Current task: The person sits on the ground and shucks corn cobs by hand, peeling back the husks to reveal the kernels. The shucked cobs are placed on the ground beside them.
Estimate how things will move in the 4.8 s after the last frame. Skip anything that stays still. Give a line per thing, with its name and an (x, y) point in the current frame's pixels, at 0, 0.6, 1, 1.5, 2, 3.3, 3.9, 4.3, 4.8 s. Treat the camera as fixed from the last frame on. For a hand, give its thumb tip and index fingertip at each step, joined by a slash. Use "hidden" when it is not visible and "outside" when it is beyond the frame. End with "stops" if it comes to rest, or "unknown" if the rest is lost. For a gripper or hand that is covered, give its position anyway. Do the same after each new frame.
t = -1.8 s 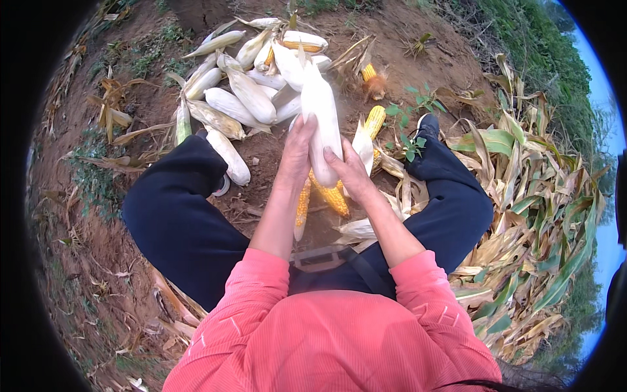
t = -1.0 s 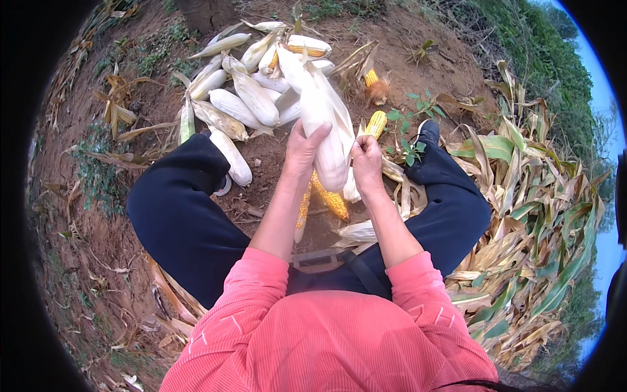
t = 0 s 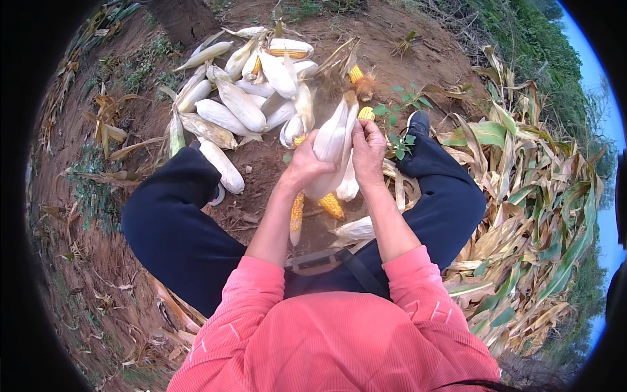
large ear of corn: (329, 149) (335, 158) (335, 173) (333, 171) (331, 168) (303, 152) (306, 156) (288, 148) (307, 136)
white outer corn husk: hidden hidden hidden hidden (357, 149) (356, 129) (375, 119) (347, 162) (335, 145)
left hand: (336, 167)/(331, 135) (334, 181)/(339, 145) (332, 193)/(346, 160) (336, 168)/(341, 134) (313, 131)/(317, 130) (287, 134)/(299, 132) (289, 132)/(311, 131) (263, 127)/(292, 125) (281, 122)/(299, 115)
right hand: (354, 123)/(350, 120) (363, 123)/(360, 124) (353, 126)/(351, 129) (373, 120)/(363, 119) (379, 124)/(367, 120) (349, 126)/(332, 146) (366, 115)/(349, 124) (353, 177)/(355, 174) (318, 150)/(320, 135)

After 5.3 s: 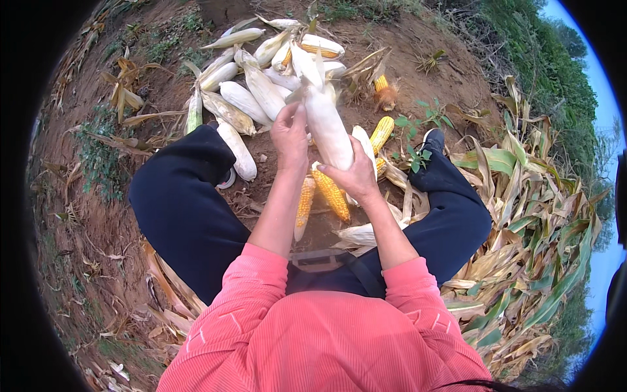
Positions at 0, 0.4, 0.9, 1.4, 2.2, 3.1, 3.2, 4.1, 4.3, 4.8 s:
large ear of corn: (328, 127) (330, 122) (331, 132) (328, 142) (330, 142) (307, 156) (315, 146) (345, 118) (334, 135) (347, 160)
left hand: (302, 106)/(303, 103) (306, 107)/(306, 109) (306, 107)/(308, 109) (295, 101)/(300, 99) (293, 100)/(302, 98) (290, 127)/(304, 124) (292, 125)/(302, 122) (338, 113)/(331, 100) (337, 126)/(340, 116) (355, 152)/(359, 141)
right hand: (322, 168)/(344, 137) (324, 166)/(347, 136) (334, 166)/(336, 145) (332, 175)/(334, 146) (342, 179)/(338, 152) (326, 194)/(318, 155) (330, 180)/(320, 152) (346, 144)/(356, 123) (355, 136)/(357, 125) (376, 124)/(377, 124)

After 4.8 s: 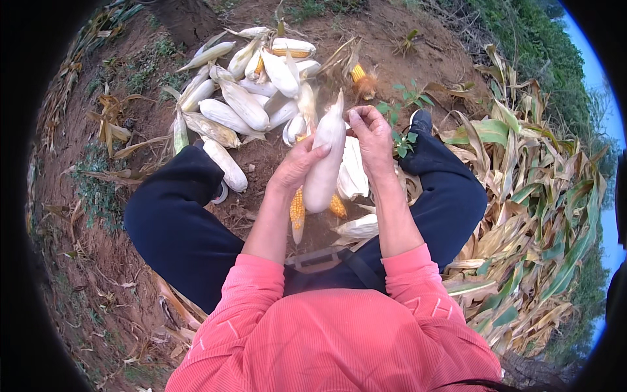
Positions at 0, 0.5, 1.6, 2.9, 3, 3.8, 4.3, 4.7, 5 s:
large ear of corn: (325, 157) (314, 154) (318, 154) (313, 146) (314, 146) (313, 153) (316, 151) (306, 153) (261, 137)
left hand: (331, 147)/(336, 136) (319, 139)/(324, 131) (302, 135)/(323, 119) (312, 123)/(312, 105) (315, 124)/(313, 105) (315, 132)/(314, 113) (296, 117)/(307, 109) (278, 112)/(285, 105) (209, 130)/(216, 120)
right hand: (348, 115)/(349, 115) (356, 111)/(357, 108) (342, 122)/(345, 117) (319, 136)/(326, 122) (321, 136)/(328, 123) (328, 133)/(331, 129) (327, 135)/(330, 131) (319, 147)/(323, 142) (357, 167)/(359, 164)

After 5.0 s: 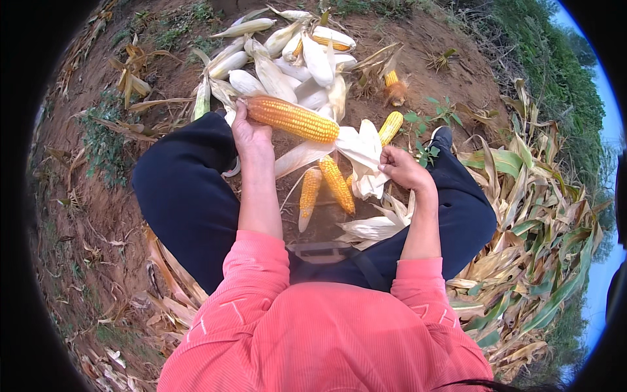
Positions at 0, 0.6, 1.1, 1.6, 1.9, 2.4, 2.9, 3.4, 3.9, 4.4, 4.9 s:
large ear of corn: (292, 119) (333, 126) (333, 135) (333, 136) (335, 136) (337, 137) (309, 119) (335, 133) (358, 172) (354, 166) (343, 160)
left hand: (239, 100)/(248, 92) (305, 87)/(317, 81) (331, 108)/(332, 100) (326, 106)/(331, 97) (330, 107)/(332, 97) (334, 109)/(337, 96) (275, 94)/(281, 83) (343, 119)/(343, 99) (377, 173)/(381, 143) (369, 183)/(368, 150) (359, 175)/(357, 145)
right hand: (379, 169)/(382, 166) (332, 155)/(343, 126) (345, 132)/(346, 127) (352, 132)/(353, 131) (354, 130)/(354, 128) (360, 132)/(358, 129) (384, 138)/(385, 134) (381, 118)/(387, 102) (396, 116)/(385, 120) (405, 116)/(392, 118) (385, 120)/(387, 105)

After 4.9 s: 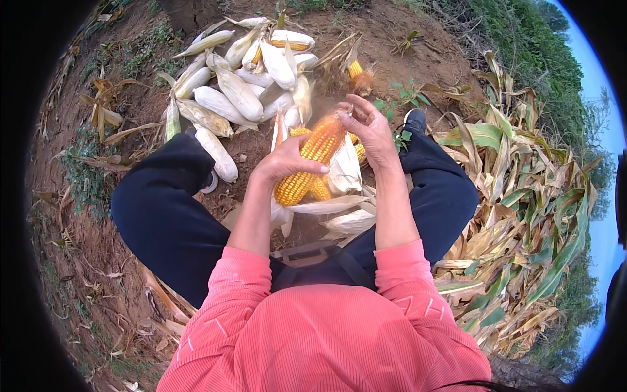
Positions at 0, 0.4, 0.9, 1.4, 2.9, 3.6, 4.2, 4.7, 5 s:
large ear of corn: (310, 160) (308, 161) (303, 159) (299, 155) (210, 124) (356, 127) (344, 144) (345, 151) (349, 153)
bunch of thin inner husk leaves: hidden hidden hidden hidden (266, 174) (408, 81) (404, 74) (409, 80) (407, 79)
left hand: (327, 173)/(323, 142) (325, 170)/(321, 141) (322, 169)/(315, 137) (320, 165)/(313, 135) (213, 100)/(200, 99) (324, 177)/(343, 122) (333, 173)/(328, 140) (330, 180)/(324, 139) (341, 179)/(334, 148)
right hand: (344, 113)/(347, 97) (353, 106)/(341, 112) (352, 104)/(345, 101) (350, 109)/(345, 103) (311, 168)/(315, 154) (376, 110)/(370, 98) (351, 111)/(360, 96) (382, 94)/(374, 91) (379, 90)/(370, 86)

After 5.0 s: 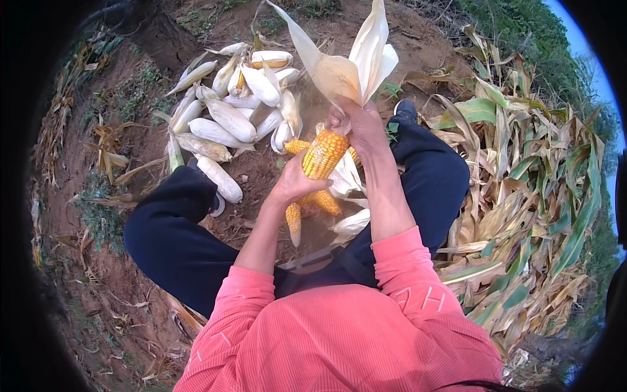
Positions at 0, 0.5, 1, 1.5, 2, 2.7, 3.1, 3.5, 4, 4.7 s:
large ear of corn: (324, 155) (327, 171) (259, 147) (222, 139) (321, 161) (362, 214) stops
white outer corn husk: (346, 176) (346, 176) (346, 176) (346, 176) (336, 164) (331, 157) (323, 153) (299, 141) (299, 111) (248, 157)
bunch of thin inner husk leaves: (351, 71) (390, 80) (383, 93) (304, 249) stops
left hand: (331, 181)/(320, 153) (337, 188)/(338, 168) (255, 143)/(275, 131) (230, 128)/(234, 124) (338, 190)/(333, 174) (317, 182)/(309, 178) (304, 173)/(299, 172) (285, 162)/(281, 161) (293, 193)/(296, 187) (269, 145)/(276, 143)
right hand: (342, 88)/(334, 87) (369, 90)/(362, 99) (367, 100)/(356, 106) (298, 198)/(303, 185) (316, 155)/(316, 148) (355, 174)/(365, 178) (347, 164)/(345, 160) (345, 142)/(349, 140) (344, 121)/(336, 115) (294, 171)/(293, 166)

